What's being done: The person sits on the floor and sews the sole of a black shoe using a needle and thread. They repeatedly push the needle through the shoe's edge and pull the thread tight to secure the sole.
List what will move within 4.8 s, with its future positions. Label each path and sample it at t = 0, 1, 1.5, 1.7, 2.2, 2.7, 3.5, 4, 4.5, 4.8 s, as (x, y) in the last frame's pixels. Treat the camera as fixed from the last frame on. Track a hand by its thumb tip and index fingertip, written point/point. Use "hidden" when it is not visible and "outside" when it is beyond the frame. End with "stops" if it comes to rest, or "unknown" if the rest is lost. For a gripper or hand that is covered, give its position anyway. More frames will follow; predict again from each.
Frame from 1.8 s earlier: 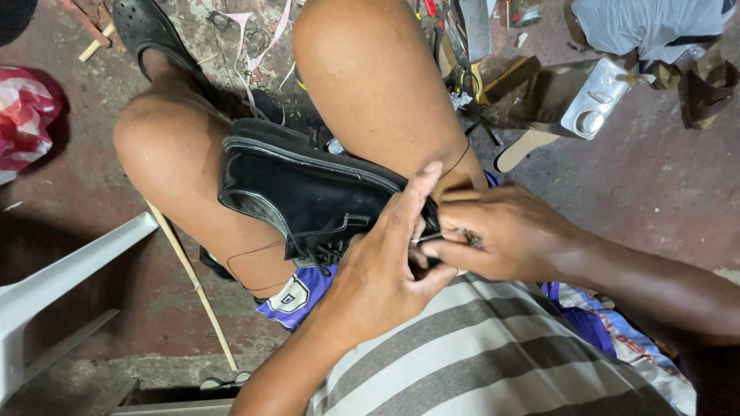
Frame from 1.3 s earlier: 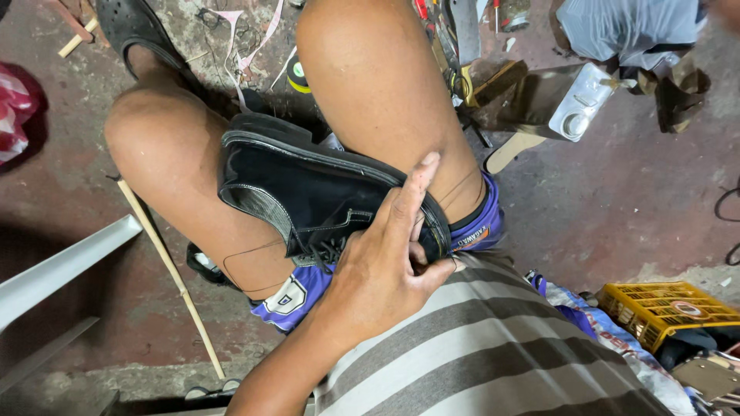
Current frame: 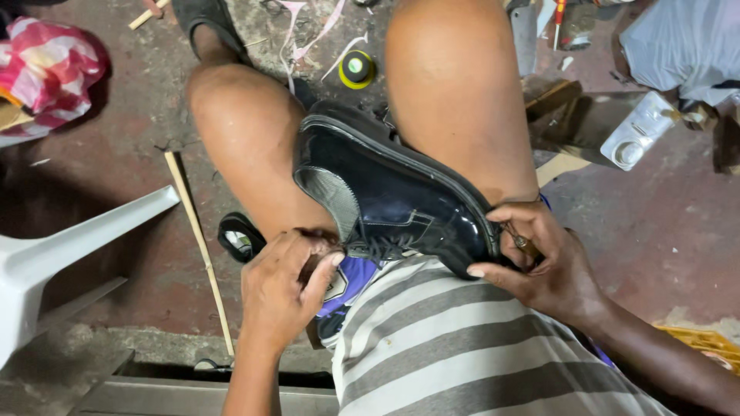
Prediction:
black leather shoe: (393, 194) (373, 194) (377, 204) (371, 204) (360, 202) (366, 211) (399, 220) (395, 217) (370, 193) (370, 195)
wooden-handled stitching awl: (524, 244) (514, 241) (513, 245) (509, 249) (523, 249) (538, 250) (521, 228) (511, 215) (494, 230) (483, 240)
black sewing thread: (341, 248) (244, 247) (386, 269) (513, 201) (494, 220) hidden hidden hidden hidden hidden
left hand: (334, 256)/(316, 251) (85, 199)/(81, 219) (341, 250)/(337, 230) (333, 246)/(328, 239) (345, 226)/(362, 210) (312, 250)/(335, 235) (363, 268)/(350, 267) (351, 245)/(345, 241) (353, 249)/(380, 198) (356, 259)/(383, 204)
right hand: (473, 269)/(494, 214) (463, 263)/(482, 218) (466, 268)/(483, 222) (459, 271)/(477, 225) (504, 289)/(487, 202) (509, 261)/(513, 258) (455, 236)/(480, 245) (483, 213)/(485, 221) (531, 239)/(512, 220) (518, 262)/(487, 230)

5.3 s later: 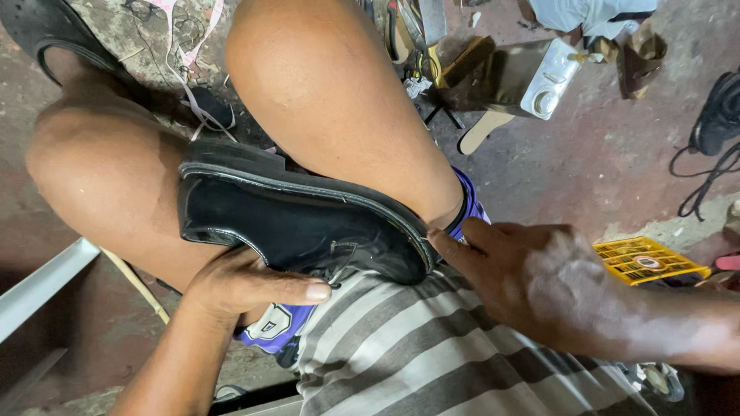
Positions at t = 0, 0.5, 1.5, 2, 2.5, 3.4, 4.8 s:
black leather shoe: (301, 217) (294, 221) (284, 221) (320, 217) (323, 214) (309, 223) (281, 246)
black sewing thread: hidden hidden hidden (216, 291) (266, 291) (207, 269) hidden
left hand: (306, 299)/(323, 235) (306, 306)/(328, 243) (332, 313)/(343, 263) (128, 299)/(127, 296) (244, 308)/(229, 299) (313, 266)/(324, 229) (360, 220)/(362, 209)
right hand: (483, 269)/(433, 226) (467, 267)/(431, 238) (429, 250)/(427, 240) (444, 252)/(444, 236) (454, 250)/(455, 235) (453, 240)/(450, 238) (446, 264)/(433, 245)

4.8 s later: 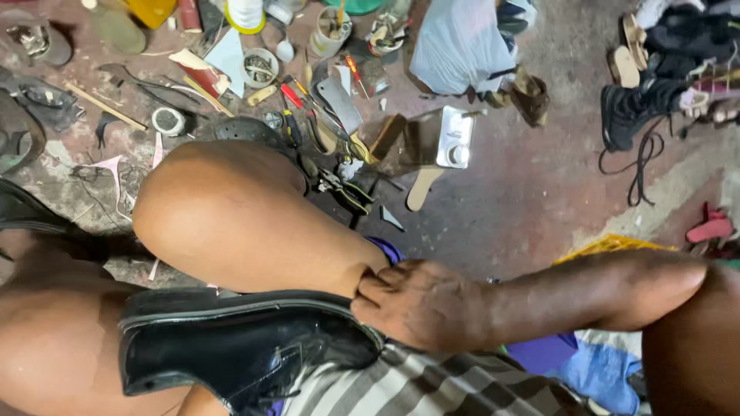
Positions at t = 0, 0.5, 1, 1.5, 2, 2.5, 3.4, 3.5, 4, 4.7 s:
black leather shoe: (243, 344) (267, 321) (252, 314) (244, 303) (247, 305) (247, 317) (255, 314) (258, 302) (258, 293) (264, 297)
wooden-handled stitching awl: hidden (398, 276) (427, 266) (420, 296) (415, 259) (420, 268) (428, 285) (407, 293) (396, 283) (393, 285)
black sewing thread: hidden (173, 405) (392, 280) (376, 291) (384, 280) (389, 267) (201, 408) (197, 407) (181, 402) (121, 363)
left hand: (312, 297)/(314, 285) (279, 345)/(282, 320) (285, 366)/(267, 350) (348, 298)/(347, 285) (385, 319)/(346, 235) (400, 336)/(329, 238) (183, 408)/(153, 388) (218, 387)/(197, 369) outside (237, 363)/(233, 354)
right hand: (389, 317)/(373, 304) (390, 303)/(423, 261) (403, 296)/(440, 255) (413, 342)/(422, 318) (394, 306)/(393, 288) (495, 115)/(481, 110) (410, 308)/(385, 270) (390, 341)/(371, 281) (365, 324)/(361, 274) (364, 327)/(356, 275)

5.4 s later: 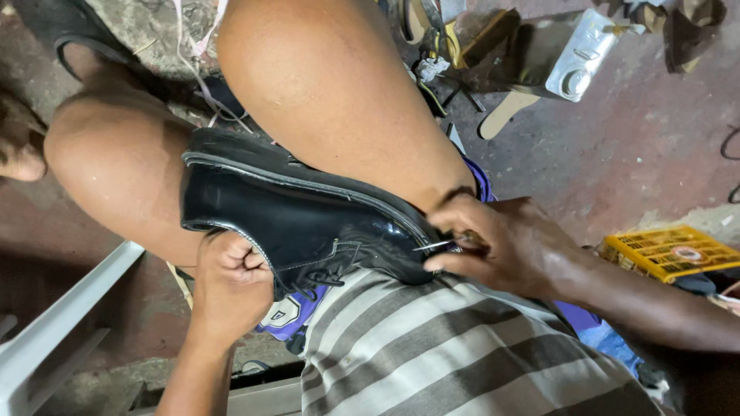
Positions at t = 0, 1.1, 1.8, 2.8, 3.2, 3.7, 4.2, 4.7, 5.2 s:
black leather shoe: (303, 210) (296, 209) (311, 218) (304, 218) (306, 224) (299, 226) (283, 232) (288, 227) (297, 221)
wooden-handled stitching awl: (460, 243) (390, 230) (447, 239) (432, 241) (427, 241) (429, 242) (416, 246) (416, 243) (430, 242)
left hand: (258, 261)/(283, 251) (271, 266)/(267, 266) (314, 300)/(328, 232) (334, 303)/(352, 240) (316, 311)/(327, 243) (310, 314)/(317, 243) (310, 316)/(313, 250) (312, 319)/(313, 253) (317, 300)/(324, 239)
right hand: (436, 263)/(437, 215) (351, 225)/(371, 226) (492, 251)/(458, 229) (470, 263)/(435, 231) (476, 263)/(428, 227) (471, 240)/(436, 236) (462, 245)/(423, 238) (463, 248)/(432, 234) (434, 265)/(427, 240)

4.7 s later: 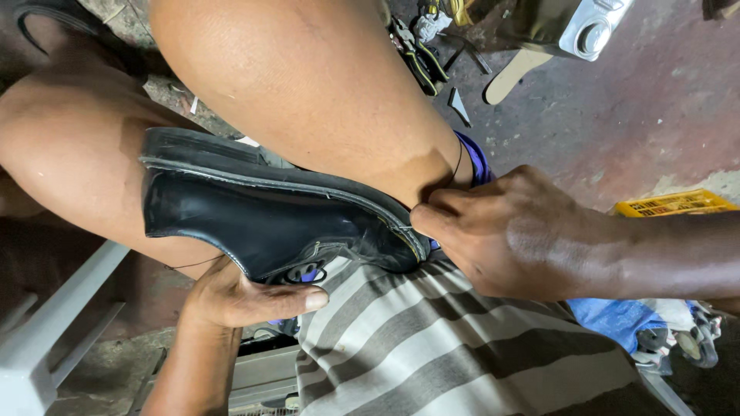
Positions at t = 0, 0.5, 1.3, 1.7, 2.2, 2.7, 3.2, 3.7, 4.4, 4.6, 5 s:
black leather shoe: (280, 210) (286, 207) (285, 205) (260, 176) (251, 158) (273, 181) (274, 187) (293, 201) (295, 190) (305, 188) (301, 180)
wooden-handled stitching awl: (414, 228) (429, 227) (456, 225) (443, 199) (462, 183) (456, 212) (457, 212) (491, 253) (456, 193) (467, 184) (468, 178)
black sewing thread: (458, 162) (458, 162) (458, 162) (458, 162) (458, 162) (458, 162) (458, 162) (357, 211) (200, 287) (200, 260) (247, 244)
left hand: (307, 306)/(307, 238) (310, 289)/(315, 224) (245, 277)/(248, 186) (243, 243)/(226, 158) (257, 240)/(241, 160) (244, 248)/(220, 156) (247, 263)/(233, 164) (296, 288)/(295, 201) (51, 293)/(79, 302) (86, 310)/(27, 299) (250, 274)/(215, 251)
right hand: (465, 232)/(431, 216) (433, 251)/(426, 223) (438, 303)/(409, 220) (428, 256)/(402, 195) (429, 235)/(411, 178) (430, 259)/(415, 208) (434, 261)/(415, 206) (523, 155)/(480, 157) (451, 205)/(445, 197) (455, 203)/(454, 192) (453, 194)/(449, 186)

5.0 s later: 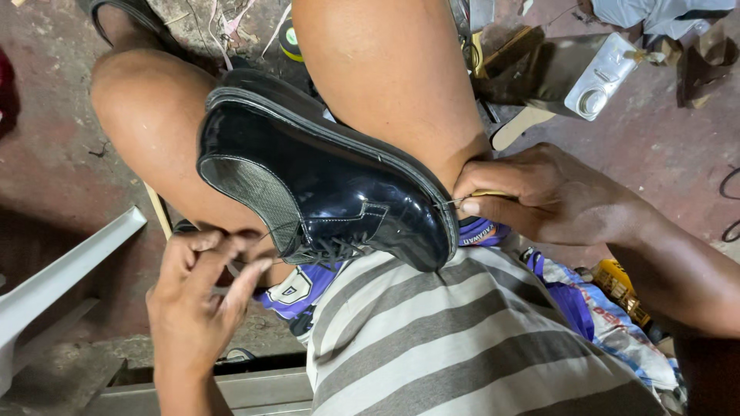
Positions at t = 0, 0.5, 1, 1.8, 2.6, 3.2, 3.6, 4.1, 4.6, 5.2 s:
black leather shoe: (330, 179) (312, 183) (316, 187) (308, 198) (296, 203) (300, 198) (303, 198) (303, 193) (318, 160) (311, 157)
wooden-handled stitching awl: (480, 195) (435, 203) (437, 208) (431, 214) (423, 220) (437, 212) (448, 206) (479, 189) (520, 186) (523, 173)
black sewing thread: (264, 237) hidden hidden (192, 219) (199, 231) (204, 230) (204, 233) (460, 204) (463, 205) (457, 202)
left hand: (264, 264)/(238, 235) (183, 239)/(198, 245) (248, 266)/(247, 238) (307, 238)/(315, 218) (328, 238)/(330, 225) (329, 236)/(327, 219) (325, 239)/(325, 220) (315, 234)/(319, 210) (352, 255)/(342, 221) (431, 202)/(425, 183)
right hand: (465, 208)/(462, 202) (451, 205)/(447, 201) (454, 216)/(449, 210) (450, 231)/(452, 215) (437, 233)/(446, 220) (455, 221)/(456, 202) (456, 233)/(476, 194) (453, 215)/(505, 184) (487, 217)/(550, 194) (478, 194)/(543, 174)

